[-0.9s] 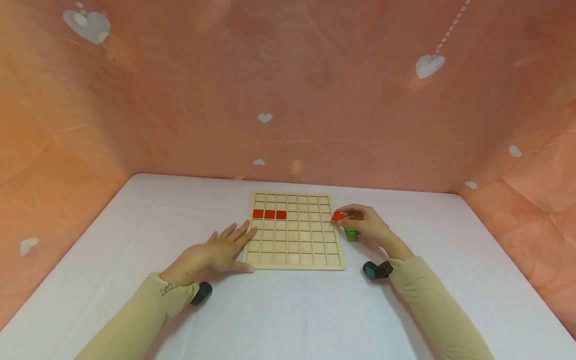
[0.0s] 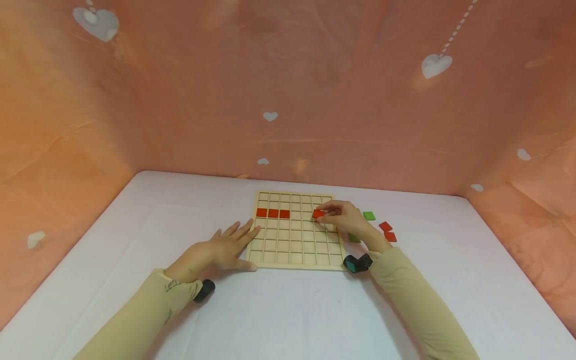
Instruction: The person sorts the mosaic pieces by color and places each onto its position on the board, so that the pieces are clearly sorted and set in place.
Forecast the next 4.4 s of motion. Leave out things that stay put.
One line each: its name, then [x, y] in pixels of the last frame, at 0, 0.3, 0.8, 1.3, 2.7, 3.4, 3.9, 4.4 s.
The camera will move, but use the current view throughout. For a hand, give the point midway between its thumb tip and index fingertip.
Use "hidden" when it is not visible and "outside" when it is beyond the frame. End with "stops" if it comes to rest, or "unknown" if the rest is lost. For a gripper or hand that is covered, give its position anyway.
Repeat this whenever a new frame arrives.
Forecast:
red square tile: [318, 213] [310, 213] [302, 212] [297, 214] stops
right hand: [314, 214] [306, 213] [297, 212] [293, 214] [299, 215] [325, 218] [345, 219] [362, 219]

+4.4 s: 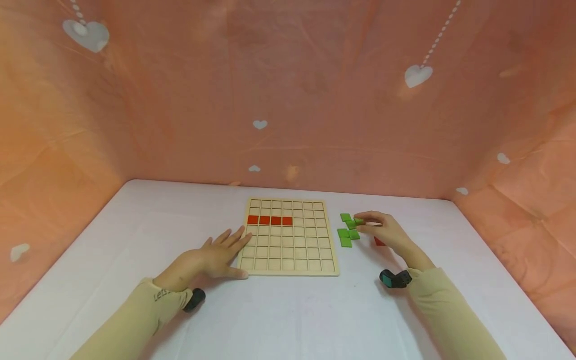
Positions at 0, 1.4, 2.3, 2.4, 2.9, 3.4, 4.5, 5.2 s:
red square tile: hidden [376, 230] [362, 229] [360, 228] [346, 224] [334, 222] [314, 220] [305, 218]
right hand: [353, 223] [369, 231] [358, 229] [356, 228] [342, 224] [331, 223] [310, 220] [300, 219]

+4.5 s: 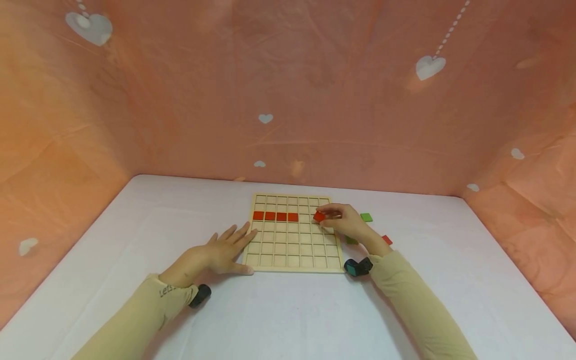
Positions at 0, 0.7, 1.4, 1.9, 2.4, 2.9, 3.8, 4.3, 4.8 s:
red square tile: [320, 217] [310, 215] [305, 217] stops
right hand: [315, 217] [306, 216] [302, 216] [301, 216] [307, 216] [320, 217] [345, 221] [359, 224] [370, 226]

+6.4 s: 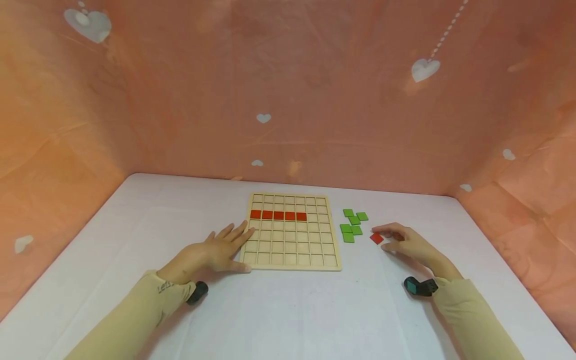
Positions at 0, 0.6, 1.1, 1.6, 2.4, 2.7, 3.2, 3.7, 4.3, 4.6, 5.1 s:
red square tile: [377, 238] [369, 241] [363, 239] [356, 227] [332, 217] [326, 215] [316, 216] stops
right hand: [374, 239] [368, 243] [361, 241] [352, 229] [329, 218] [324, 217] [315, 218] [312, 217] [309, 217] [313, 217] [325, 216]

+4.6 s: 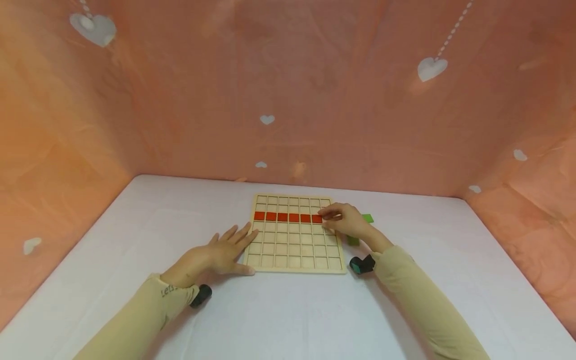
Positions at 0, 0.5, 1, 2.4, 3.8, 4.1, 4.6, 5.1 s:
right hand: [318, 219] [330, 218] [339, 221] [357, 232] [354, 235] [355, 235] [356, 234] [356, 231]

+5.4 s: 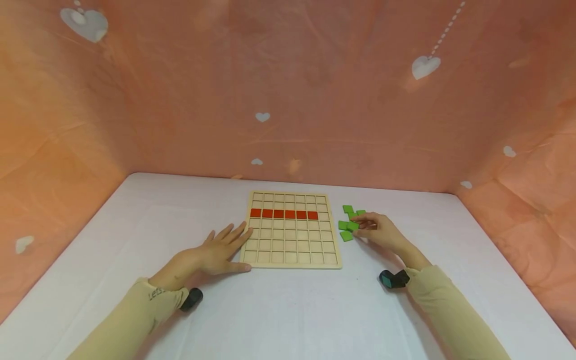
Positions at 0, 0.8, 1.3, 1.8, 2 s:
green square tile: [353, 226] [337, 224] [325, 222] [313, 221] [308, 221]
right hand: [349, 226] [333, 225] [321, 223] [311, 221] [305, 221]

